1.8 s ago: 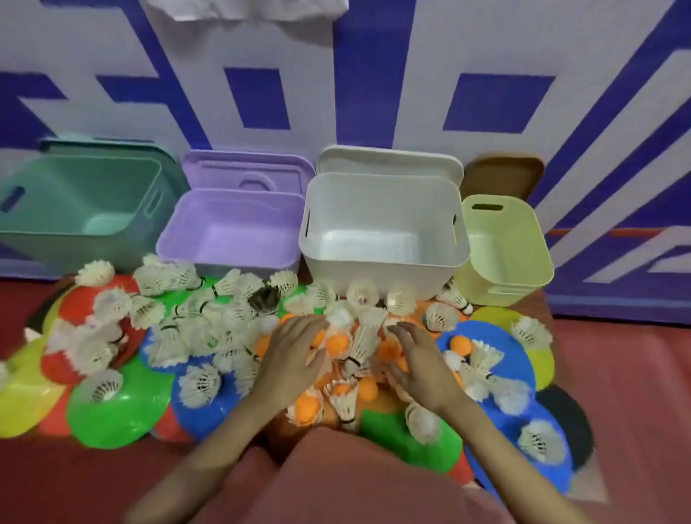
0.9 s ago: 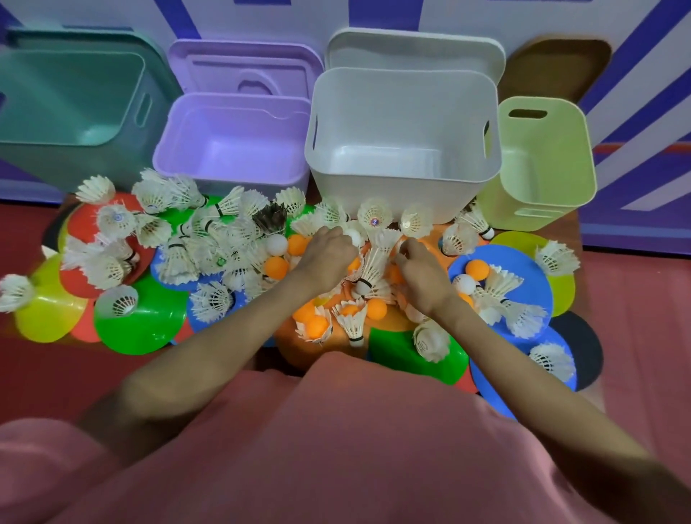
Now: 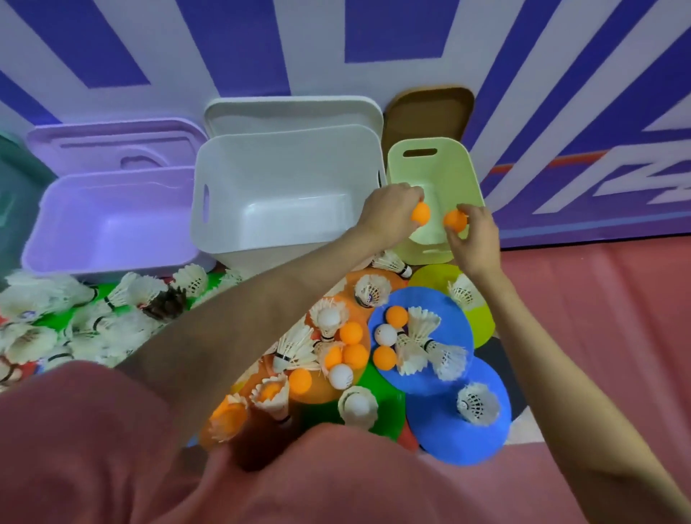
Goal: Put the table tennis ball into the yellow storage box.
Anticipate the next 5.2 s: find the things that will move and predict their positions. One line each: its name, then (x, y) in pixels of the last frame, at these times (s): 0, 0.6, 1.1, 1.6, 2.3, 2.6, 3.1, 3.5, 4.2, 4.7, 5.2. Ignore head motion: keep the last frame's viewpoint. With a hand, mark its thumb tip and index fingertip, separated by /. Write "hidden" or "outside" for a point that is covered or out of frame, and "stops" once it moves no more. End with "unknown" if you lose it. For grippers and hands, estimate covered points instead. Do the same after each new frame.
orange table tennis ball: (420, 214) (421, 241) (421, 241) (421, 241) hidden hidden hidden hidden hidden hidden hidden
orange table tennis ball: (455, 220) (449, 241) (449, 241) (449, 241) hidden hidden hidden hidden hidden hidden hidden
orange table tennis ball: (355, 355) (355, 355) (355, 355) (355, 355) (355, 355) (355, 355) (358, 357) (361, 344) (435, 217) hidden hidden
orange table tennis ball: (384, 358) (384, 358) (384, 358) (384, 358) (384, 358) (384, 358) (383, 360) (389, 350) (457, 228) hidden hidden
white table tennis ball: (385, 335) (385, 335) (385, 335) (385, 335) (385, 335) (385, 335) (385, 335) (385, 335) (385, 335) (387, 334) (394, 322)
left hand: (418, 219)/(416, 202) (381, 260)/(386, 252) (326, 313)/(337, 303) (328, 313)/(342, 302) (425, 221)/(433, 199) (390, 285)/(397, 270) (358, 365)/(362, 340) (364, 353)/(367, 332) (433, 226)/(425, 205) (355, 338)/(356, 321) (348, 349)/(354, 324)
right hand: (449, 225)/(460, 206) (417, 294)/(418, 275) (395, 321)/(393, 295) (409, 318)/(397, 295) (466, 224)/(469, 207) (428, 305)/(424, 286) (393, 378)/(389, 353) (391, 359)/(390, 340) (453, 243)/(462, 222) (389, 348)/(387, 321) (398, 329)/(394, 311)

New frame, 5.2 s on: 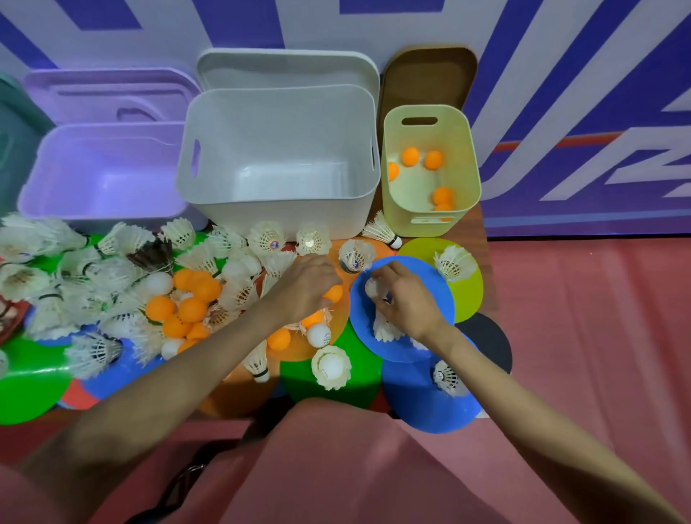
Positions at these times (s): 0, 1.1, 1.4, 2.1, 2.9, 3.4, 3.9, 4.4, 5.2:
white table tennis ball: (318, 335) (318, 335) (318, 335) (323, 317) hidden hidden hidden hidden hidden
white table tennis ball: (331, 366) (331, 366) (331, 366) (345, 340) hidden hidden hidden hidden hidden
orange table tennis ball: (279, 339) (279, 339) (279, 339) (279, 339) (279, 339) (279, 339) (279, 339) (281, 336) (422, 175)
orange table tennis ball: (312, 318) (312, 318) (312, 318) (312, 318) (312, 318) (312, 318) (312, 311) (320, 308) (467, 177)
left hand: (327, 311)/(334, 287) (352, 253)/(362, 237) (311, 325)/(322, 310) (317, 326)/(330, 306) (399, 188)/(409, 164) (297, 305)/(303, 284) (273, 363)/(277, 339) (279, 348)/(284, 328) (426, 188)/(426, 162)
right hand: (377, 294)/(375, 277) (392, 268)/(395, 245) (337, 358)/(339, 338) (341, 352)/(350, 329) (437, 202)/(450, 184) (347, 307)/(347, 289) (311, 325)/(320, 308) (317, 319)/(332, 296) (458, 183)/(477, 173)

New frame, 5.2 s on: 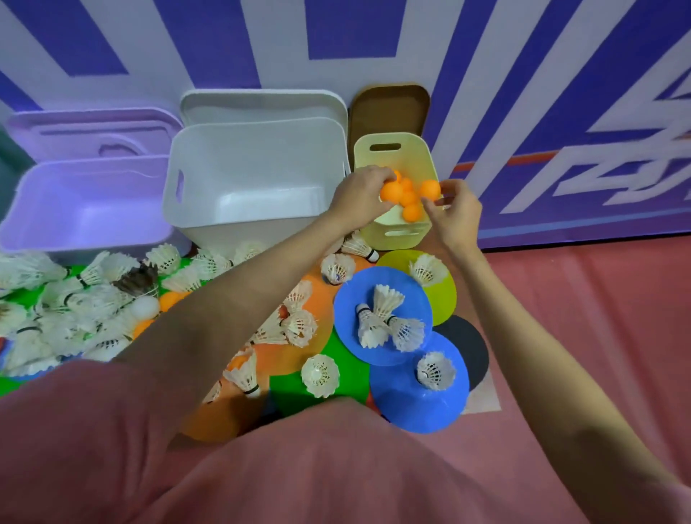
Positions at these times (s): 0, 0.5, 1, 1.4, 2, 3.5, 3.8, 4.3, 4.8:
orange table tennis ball: hidden hidden hidden hidden (201, 386) (199, 380) (197, 364) (257, 300) (382, 183)
orange table tennis ball: (238, 361) (238, 361) (238, 361) (238, 361) (256, 360) (263, 346) (264, 342) (336, 289) (420, 191)
white feather shuttlecock: (244, 374) (244, 374) (244, 374) (244, 374) (247, 372) (240, 356) stops
left hand: (396, 202)/(393, 180) (352, 239)/(355, 222) (192, 341)/(196, 329) (182, 375)/(190, 358) (195, 399)/(208, 378) (192, 396)/(204, 368) (194, 377)/(200, 348) (256, 312)/(256, 286) (388, 191)/(384, 171)
right hand: (423, 196)/(438, 187) (381, 257)/(382, 243) (269, 346)/(264, 327) (223, 387)/(228, 353) (238, 378)/(256, 353) (252, 357)/(254, 346) (253, 345)/(262, 336) (327, 292)/(339, 282) (414, 189)/(426, 182)

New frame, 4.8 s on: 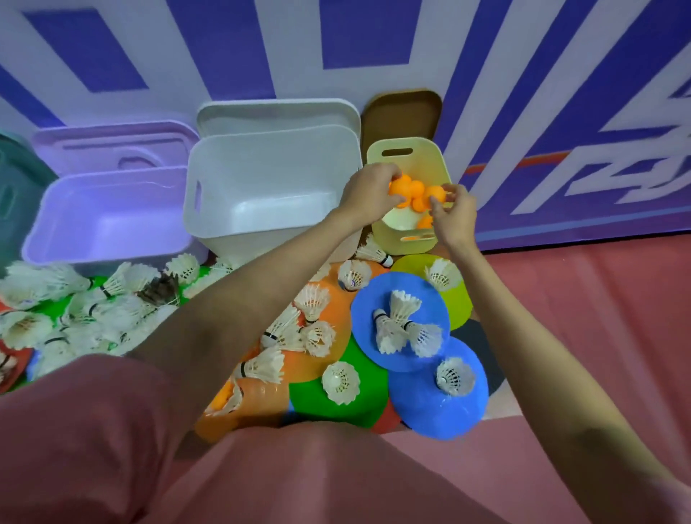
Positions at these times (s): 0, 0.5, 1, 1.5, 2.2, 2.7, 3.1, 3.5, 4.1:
orange table tennis ball: hidden hidden hidden (172, 354) (211, 309) (307, 260) (396, 188) hidden hidden
orange table tennis ball: (220, 397) (220, 397) (220, 397) (218, 390) (240, 352) (370, 282) (432, 200) hidden hidden
left hand: (405, 198)/(400, 177) (340, 220)/(343, 199) (187, 337)/(193, 323) (182, 355)/(179, 330) (217, 316)/(216, 293) (312, 268)/(310, 246) (402, 198)/(400, 175) (351, 233)/(357, 214) (160, 336)/(161, 318)
right hand: (429, 194)/(441, 187) (381, 260)/(382, 243) (229, 390)/(225, 368) (210, 397)/(227, 382) (229, 357)/(250, 341) (363, 283)/(378, 277) (426, 204)/(441, 191) (384, 254)/(389, 238) (240, 327)/(234, 304)

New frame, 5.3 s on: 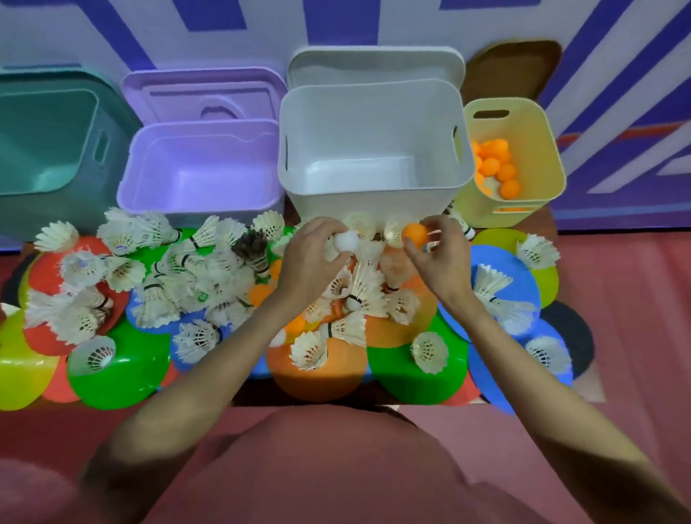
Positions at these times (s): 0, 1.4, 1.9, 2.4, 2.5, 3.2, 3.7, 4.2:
orange table tennis ball: hidden hidden (261, 295) (279, 270) (306, 259) (517, 152) hidden hidden
orange table tennis ball: (293, 299) (293, 299) (291, 298) (340, 267) (371, 255) (562, 158) hidden hidden
left hand: (346, 253)/(343, 232) (273, 281)/(276, 264) (264, 300)/(270, 277) (281, 277)/(285, 254) (308, 265)/(312, 243) (524, 161)/(527, 138) (461, 186)/(464, 162) (272, 284)/(277, 271)
right hand: (406, 238)/(422, 227) (343, 280)/(338, 257) (301, 305)/(287, 279) (341, 278)/(340, 249) (369, 266)/(373, 239) (549, 165)/(569, 146) (479, 216)/(486, 198) (322, 296)/(317, 269)

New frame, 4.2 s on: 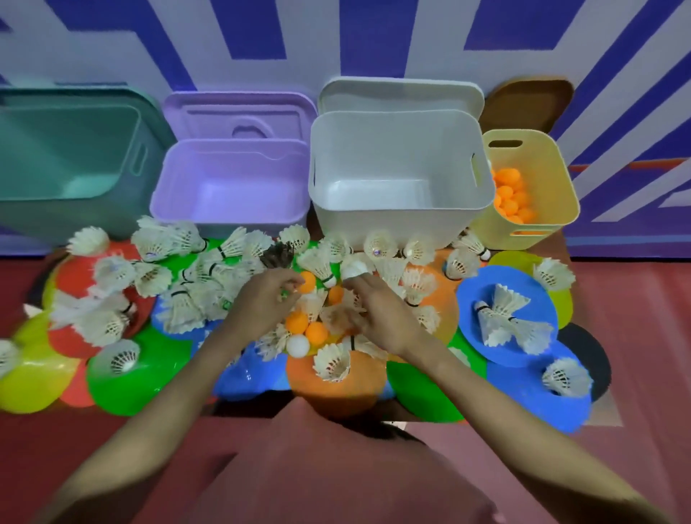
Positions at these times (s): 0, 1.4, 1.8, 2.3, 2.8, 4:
orange table tennis ball: (296, 322) (304, 291) (425, 246) (524, 183) hidden hidden
white table tennis ball: (298, 346) (353, 302) (497, 268) (555, 203) hidden hidden
left hand: (299, 295)/(304, 283) (309, 302)/(302, 277) (424, 260)/(425, 235) (537, 192)/(536, 164) (408, 257)/(411, 243) (305, 283)/(299, 273)
right hand: (348, 308)/(343, 282) (346, 317)/(361, 296) (486, 275)/(501, 261) (561, 197)/(581, 183) (449, 278)/(448, 251) (315, 331)/(315, 309)

